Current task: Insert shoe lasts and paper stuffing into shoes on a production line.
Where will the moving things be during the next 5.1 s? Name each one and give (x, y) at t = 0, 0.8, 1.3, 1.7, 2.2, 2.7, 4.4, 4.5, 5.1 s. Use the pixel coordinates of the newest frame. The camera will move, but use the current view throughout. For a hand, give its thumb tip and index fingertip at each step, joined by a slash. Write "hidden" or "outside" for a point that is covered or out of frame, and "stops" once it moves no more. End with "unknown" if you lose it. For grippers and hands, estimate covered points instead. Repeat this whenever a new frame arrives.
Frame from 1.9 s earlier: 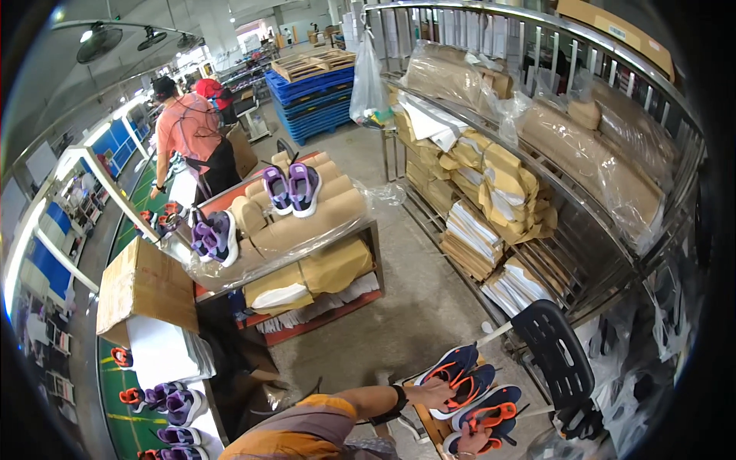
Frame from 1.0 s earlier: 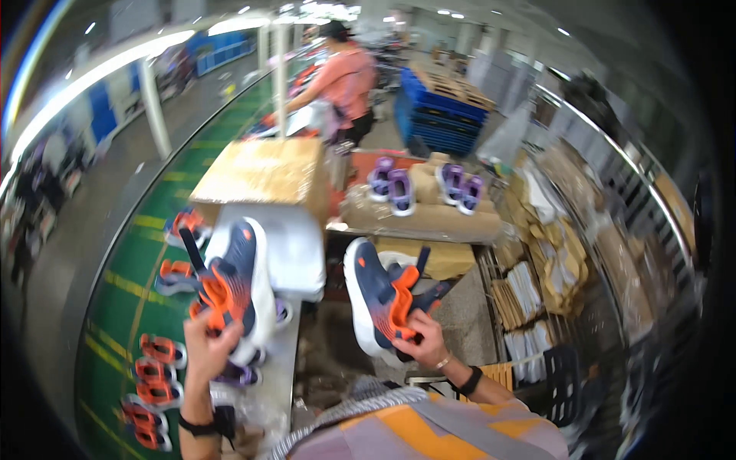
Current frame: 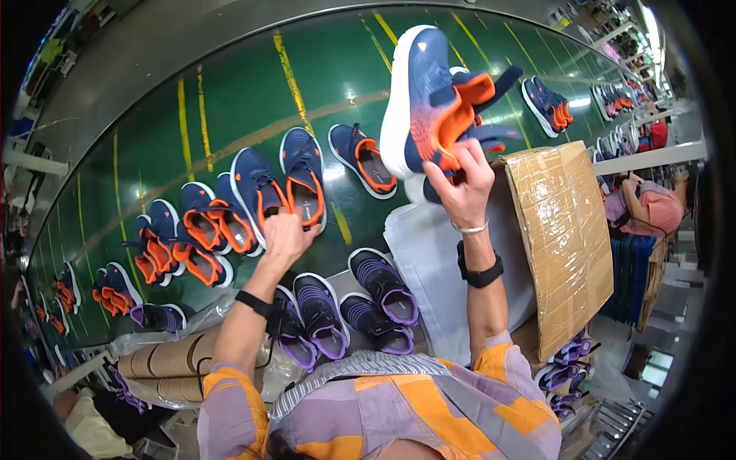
pair of navy and orange sneakers: (282, 186) (304, 169) (320, 157) (362, 154) stops
pair of navy and orange sneakers: (437, 113) (293, 114) (397, 128) (429, 137) stops
pair of navy and orange sneakers: (204, 239) (204, 239) (204, 239) (209, 220) (195, 229) outside outside outside hidden
pair of navy and orange sneakers: (236, 216) (236, 216) (236, 216) (262, 199) (251, 239) outside outside outside hidden
left hand: (317, 227)/(297, 217) (304, 159)/(283, 155) (337, 201)/(328, 176) (239, 255)/(220, 219) (204, 223)/(208, 218) (361, 437)/(383, 433) (294, 403)/(299, 406) (272, 385)/(270, 384) (227, 347)/(213, 327)
right hand: (427, 165)/(445, 162) (329, 205)/(337, 192) (382, 163)/(381, 137) (267, 249)/(260, 208) (254, 285)/(278, 260) (412, 449)/(423, 445) (377, 446)/(384, 444) (369, 441)/(375, 438) (223, 343)/(227, 337)

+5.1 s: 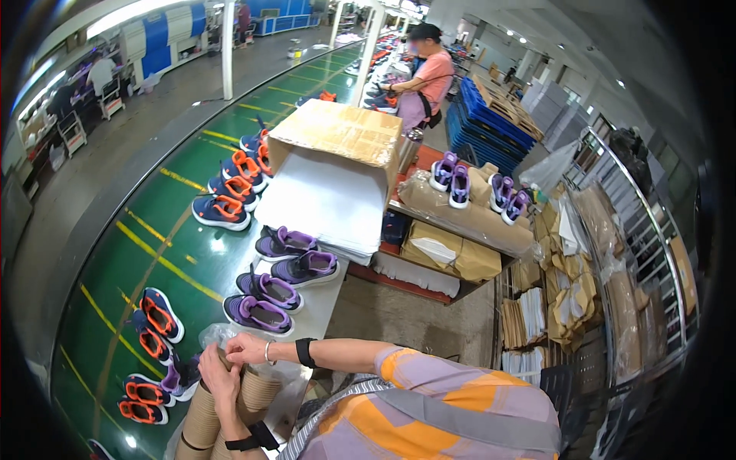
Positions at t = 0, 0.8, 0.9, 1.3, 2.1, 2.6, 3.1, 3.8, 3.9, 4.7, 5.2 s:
brown cardboard shoe insert: (219, 366) (291, 294) (308, 290) (288, 252) (249, 214) (251, 274) (226, 267) hidden hidden (223, 208) (234, 234)
white tissue paper sheet: (324, 201) (324, 201) (324, 201) (317, 212) (292, 197) (282, 223) (286, 230) (285, 212) (277, 188) (224, 196) (235, 224)
left hand: (237, 363)/(214, 343) (295, 306)/(283, 306) (311, 298)/(299, 298) (293, 258)/(282, 258) (262, 225)/(247, 211) (256, 261)/(254, 271) (241, 266)/(231, 261) (320, 281)/(313, 259) (344, 301)/(340, 270) (228, 222)/(214, 214) (233, 227)/(213, 217)
right hand: (230, 357)/(231, 354) (299, 223)/(294, 210) (307, 227)/(302, 218) (304, 219)/(303, 219) (268, 206)/(267, 208) (268, 237)/(268, 240) (284, 227)/(280, 227) (269, 201)/(256, 155) (260, 172)/(261, 122) (221, 193)/(231, 188) (201, 212)/(203, 197)

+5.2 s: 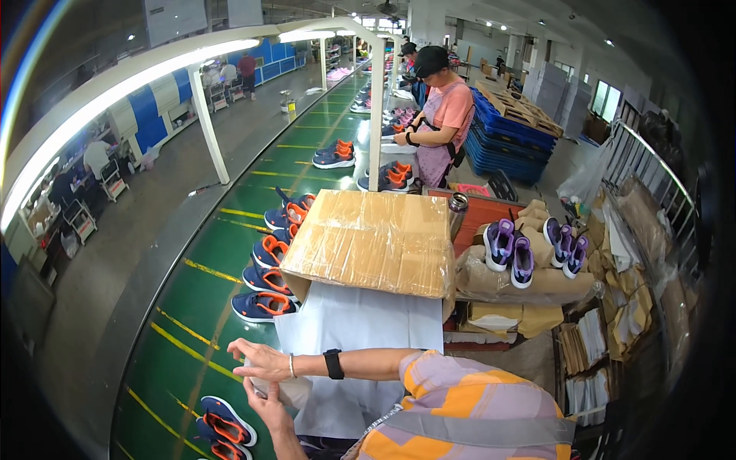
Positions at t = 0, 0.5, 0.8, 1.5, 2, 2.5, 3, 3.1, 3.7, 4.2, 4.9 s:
pair of navy and orange sneakers: (267, 294) (267, 294) (267, 294) (267, 294) (276, 283) (236, 348) (223, 355) (227, 355) (234, 355) (231, 350) (236, 355)
pair of navy and orange sneakers: (273, 251) (273, 251) (273, 251) (273, 251) (273, 251) (273, 251) (273, 251) (273, 251) (273, 251) (273, 251) (287, 241)
brown cardboard shoe insert: (279, 385) (295, 390) (295, 396) (230, 414) (211, 409) (233, 392) (246, 364) (254, 364) (247, 363) stops
white tissue paper sheet: (279, 385) (295, 390) (295, 396) (230, 414) (211, 409) (233, 392) (246, 364) (254, 365) (247, 363) stops
left hand: (277, 380)/(251, 367) (288, 392)/(252, 373) (288, 397)/(261, 381) (223, 414)/(206, 402) (202, 408)/(195, 402) (224, 391)/(216, 386) (241, 388)/(226, 373) (243, 381)/(228, 368) (239, 356)/(230, 354) (238, 354)/(232, 351) (282, 357)/(260, 344)
right hand: (236, 371)/(232, 350) (262, 377)/(258, 361) (269, 383)/(261, 353) (273, 318)/(273, 296) (289, 274)/(292, 261) (251, 345)/(247, 332) (263, 373)/(250, 349) (269, 366)/(258, 343) (262, 365)/(248, 357) (267, 376)/(258, 367) (308, 232)/(291, 227)

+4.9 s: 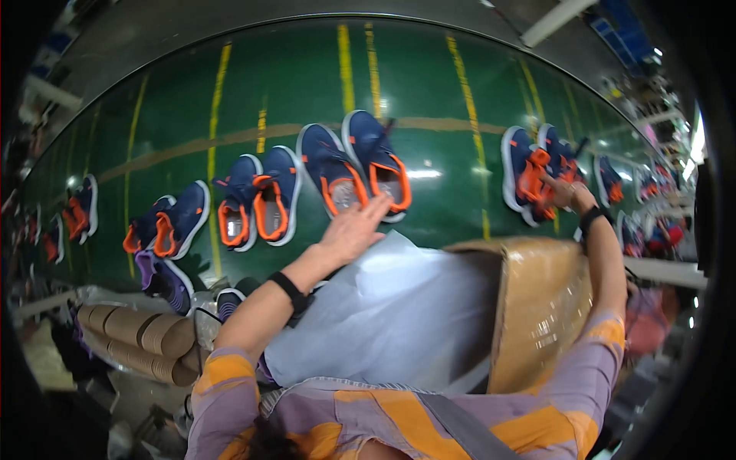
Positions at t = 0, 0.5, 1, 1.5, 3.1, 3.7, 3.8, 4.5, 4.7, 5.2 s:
pair of navy and orange sneakers: (354, 169) (311, 189) (242, 202) stops
pair of navy and orange sneakers: (527, 175) (537, 179) (419, 137) (408, 153) (357, 158) stops
purple and black sneaker: (164, 282) (164, 282) (171, 280) (75, 290) (73, 334) stops
brown cardboard shoe insert: (343, 193) (288, 208) (222, 211) stops
brown cardboard shoe insert: hidden hidden hidden hidden (200, 360) (191, 402) (188, 404) (176, 411) (176, 373) (186, 399)
white tissue paper sheet: (343, 193) (288, 208) (222, 211) stops
white tissue paper sheet: (374, 316) (374, 316) (374, 316) (374, 316) (374, 316) (374, 316) (374, 316) (352, 313) (273, 325) (178, 351)
left hand: (382, 236)/(389, 199) (320, 247)/(312, 236) (175, 280)/(167, 272) (70, 300)/(69, 298) (206, 379)/(200, 362) (212, 418)/(190, 378) (207, 420)/(188, 379) (168, 408)/(182, 380) (187, 369)/(176, 343) (214, 381)/(200, 351)
right hand: (547, 208)/(545, 176) (533, 210)/(534, 189) (427, 177)/(431, 165) (388, 181)/(392, 174) (217, 368)/(230, 368) (197, 389)/(201, 377) (199, 393)/(205, 385) (302, 333)/(303, 327) (249, 324)/(247, 309) (156, 371)/(110, 342)

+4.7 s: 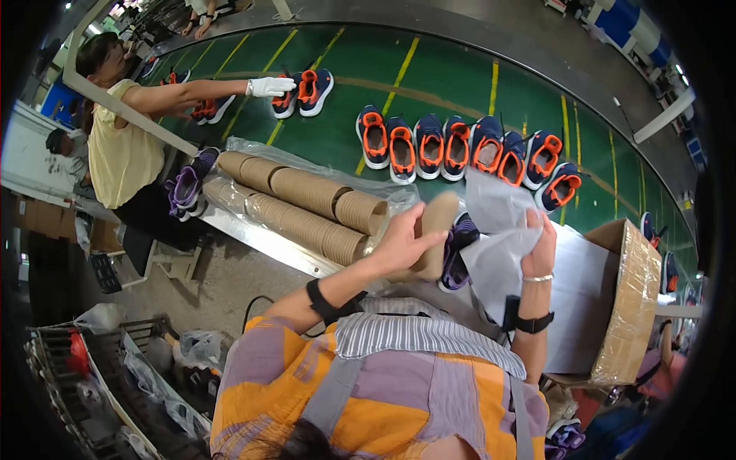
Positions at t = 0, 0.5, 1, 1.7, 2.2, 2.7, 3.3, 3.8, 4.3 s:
pair of navy and orange sneakers: (498, 152) (498, 152) (498, 152) (498, 152) (505, 157) (502, 158) (518, 166) stops
pair of navy and orange sneakers: (386, 143) (386, 143) (386, 143) (386, 143) (386, 143) (386, 143) (394, 150) (394, 149) (281, 121)
pair of navy and orange sneakers: (442, 146) (442, 146) (442, 146) (442, 146) (442, 146) (442, 146) (442, 146) (449, 149) (327, 105)
brown cardboard shoe insert: (431, 236) (504, 231) (584, 223) (548, 186) (526, 184) (520, 191) (529, 188) (536, 185) (536, 185)
white tissue paper sheet: (501, 242) (460, 213) (567, 197) (546, 188) (525, 185) (520, 192) (529, 188) (536, 185) (536, 185)
left hand: (441, 239)/(434, 214) (472, 253)/(480, 221) (551, 196)/(560, 181) (549, 184)/(548, 177) (526, 166)/(529, 160) (524, 174)/(525, 168) (407, 145)/(396, 139) (404, 159)/(389, 133) (306, 102)/(301, 87)
right hand: (529, 213)/(526, 206) (475, 203)/(503, 144) (568, 213)/(625, 221) (536, 209)/(559, 190) (525, 193)/(539, 184) (519, 194)/(528, 177) (497, 174)/(499, 159) (436, 185)/(443, 173) (340, 130)/(335, 109)

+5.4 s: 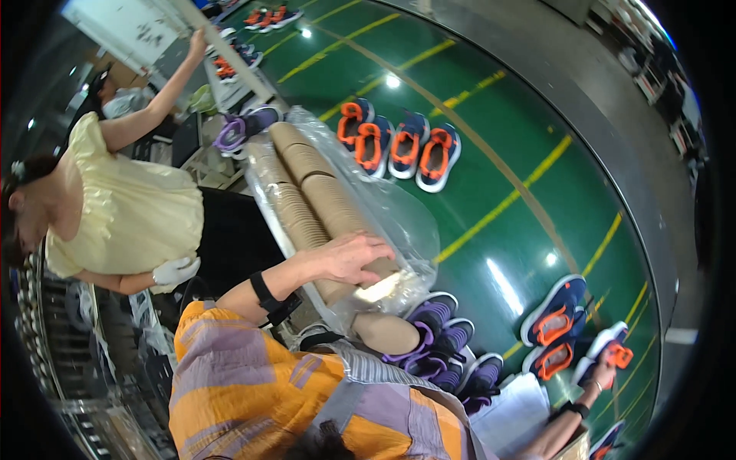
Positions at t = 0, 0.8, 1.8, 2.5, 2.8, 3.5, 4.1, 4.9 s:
pair of navy and orange sneakers: (603, 354) (488, 228) (506, 246) stops
brown cardboard shoe insert: (386, 333) (386, 333) (417, 353) (413, 406) (505, 395) (508, 374) (510, 383) hidden
white tissue paper sheet: (512, 414) (512, 414) (512, 414) (512, 414) (512, 414) (512, 414) (484, 433) (545, 420)
left hand: (375, 282)/(389, 258) (376, 291)/(400, 272) (403, 361)/(418, 350) (405, 415)/(426, 405) (498, 405)/(509, 391) (504, 383)/(509, 373) (504, 394)/(511, 384) (472, 437)/(492, 430)
right hand: (607, 349)/(604, 355) (475, 247)/(488, 234) (493, 402)/(501, 399) (493, 406)/(492, 405) (489, 405)/(492, 404) (485, 407)/(486, 408) (490, 412)/(489, 411) (554, 409)/(591, 428)

